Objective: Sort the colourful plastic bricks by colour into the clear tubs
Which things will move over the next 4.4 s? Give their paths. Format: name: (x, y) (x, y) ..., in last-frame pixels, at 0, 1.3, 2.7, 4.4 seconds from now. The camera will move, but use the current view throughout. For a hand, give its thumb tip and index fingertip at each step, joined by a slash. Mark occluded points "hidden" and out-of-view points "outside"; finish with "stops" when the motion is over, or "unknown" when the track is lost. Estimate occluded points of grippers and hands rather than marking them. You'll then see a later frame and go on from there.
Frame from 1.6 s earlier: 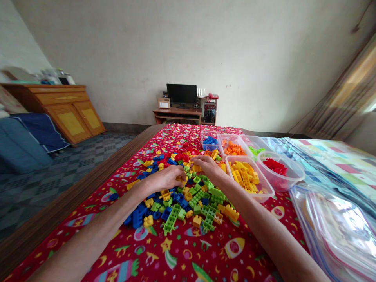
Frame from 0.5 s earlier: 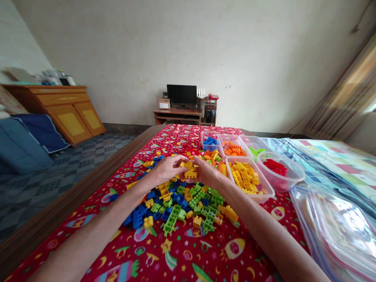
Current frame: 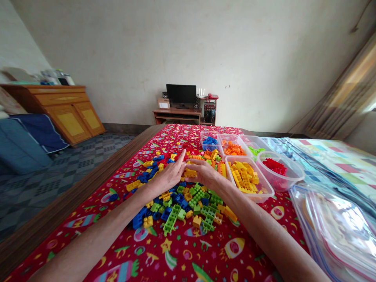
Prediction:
handful of green bricks: hidden hidden (200, 176) (200, 163)
left hand: (186, 166)/(185, 152) (192, 185)/(200, 184) (195, 176)/(199, 176) (189, 162)/(193, 143)
right hand: (184, 165)/(185, 161) (219, 163)/(218, 164) (208, 176)/(202, 174) (202, 153)/(200, 157)

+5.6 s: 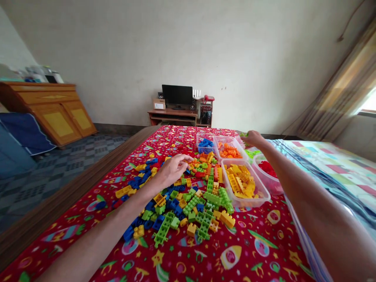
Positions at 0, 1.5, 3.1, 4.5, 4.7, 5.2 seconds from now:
pile of mixed colourful bricks: (176, 197) (163, 185) (164, 185) (173, 187) (172, 188) (170, 188)
long orange brick: (122, 210) (122, 210) (130, 210) (154, 202) stops
left hand: (188, 164)/(194, 162) (200, 183)/(201, 180) (147, 184)/(151, 171) (184, 144)/(183, 147) (190, 149)/(190, 153) (162, 148)/(165, 146)
right hand: (238, 137)/(242, 141) (212, 166)/(206, 162) (162, 225)/(160, 210) (195, 179)/(192, 182) (197, 175)/(196, 178) (211, 158)/(207, 160)

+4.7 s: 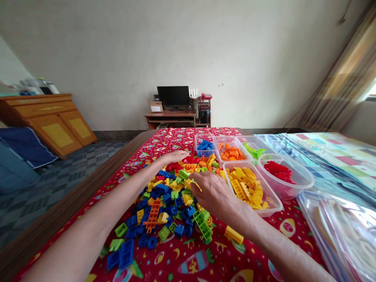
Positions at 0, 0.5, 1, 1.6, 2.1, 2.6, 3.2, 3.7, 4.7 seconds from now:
pile of mixed colourful bricks: (170, 199) (169, 200) (169, 204) (171, 204) (176, 207) (169, 211) stops
handful of yellow bricks: hidden hidden hidden hidden hidden (194, 190) (194, 179) (198, 174) hidden
long orange brick: (153, 215) (153, 215) (153, 215) (153, 215) (167, 218) (165, 239) stops
left hand: (189, 154)/(189, 157) (156, 155)/(161, 152) (163, 166)/(167, 165) (131, 203)/(131, 183) (171, 195)/(169, 173) (175, 176)/(181, 171) (173, 177)/(172, 176) (185, 184)/(185, 174) (166, 188)/(169, 184)
right hand: (196, 186)/(195, 189) (210, 166)/(206, 168) (221, 157)/(214, 158) (224, 155)/(217, 156) (212, 168)/(206, 170) (200, 192)/(191, 187) (194, 184)/(186, 173) (200, 178)/(191, 167) (208, 202)/(201, 198)

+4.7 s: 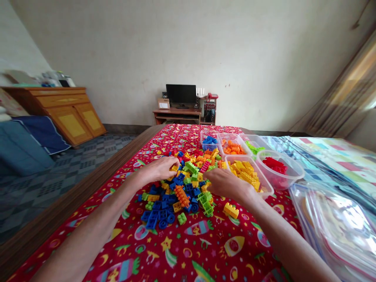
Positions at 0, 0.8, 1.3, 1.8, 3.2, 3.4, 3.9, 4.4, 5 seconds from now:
handful of yellow bricks: (174, 168) (182, 174) (181, 168) (194, 173) hidden hidden hidden hidden hidden
left hand: (175, 172)/(177, 169) (183, 177)/(188, 175) (184, 173)/(184, 170) (193, 176)/(194, 175) (175, 172)/(179, 168) (181, 176)/(182, 172) (174, 176)/(175, 175) (182, 180)/(186, 178) (180, 179)/(181, 182)
right hand: (211, 184)/(204, 181) (204, 188)/(201, 185) (202, 181)/(200, 181) (193, 166)/(190, 174) (234, 152)/(234, 153) (213, 165)/(211, 168) (201, 184)/(191, 181) (200, 181)/(194, 177) (193, 187)/(197, 182)

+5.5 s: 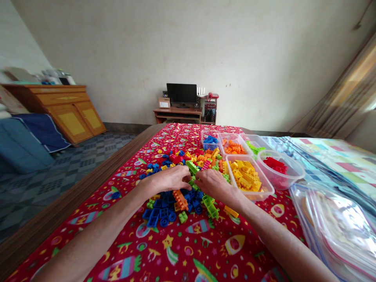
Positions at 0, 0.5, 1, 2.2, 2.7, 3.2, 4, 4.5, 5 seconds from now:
handful of green bricks: (193, 180) (194, 180) hidden (198, 169) (201, 166) (208, 159) (208, 161) (195, 179) (202, 166)
left hand: (189, 188)/(188, 185) (185, 179)/(187, 180) (182, 168)/(185, 167) (194, 186)/(194, 186) (187, 182)/(191, 184) (198, 189)/(201, 182) (192, 179)/(193, 178) (184, 170)/(186, 173) (182, 179)/(189, 177)
right hand: (197, 180)/(200, 182) (199, 180)/(201, 182) (205, 174)/(204, 178) (200, 173)/(203, 175) (207, 172)/(203, 170) (207, 164)/(206, 157) (204, 166)/(202, 162) (196, 185)/(192, 177) (199, 170)/(201, 173)

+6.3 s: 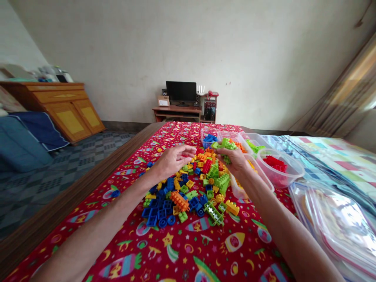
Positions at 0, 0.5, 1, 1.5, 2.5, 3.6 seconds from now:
handful of green bricks: (226, 146) (260, 130) (254, 144) stops
long green brick: (213, 213) (213, 213) (213, 213) (215, 216) (184, 165) (186, 164)
left hand: (193, 160)/(196, 153) (196, 187)/(202, 185) (204, 203)/(212, 200) (210, 218)/(217, 213) (184, 168)/(191, 157) (192, 168)/(195, 156)
right hand: (216, 150)/(220, 144) (253, 135)/(258, 131) (259, 127)/(258, 124) (219, 140)/(214, 139) (210, 162)/(208, 162) (211, 167)/(206, 164)

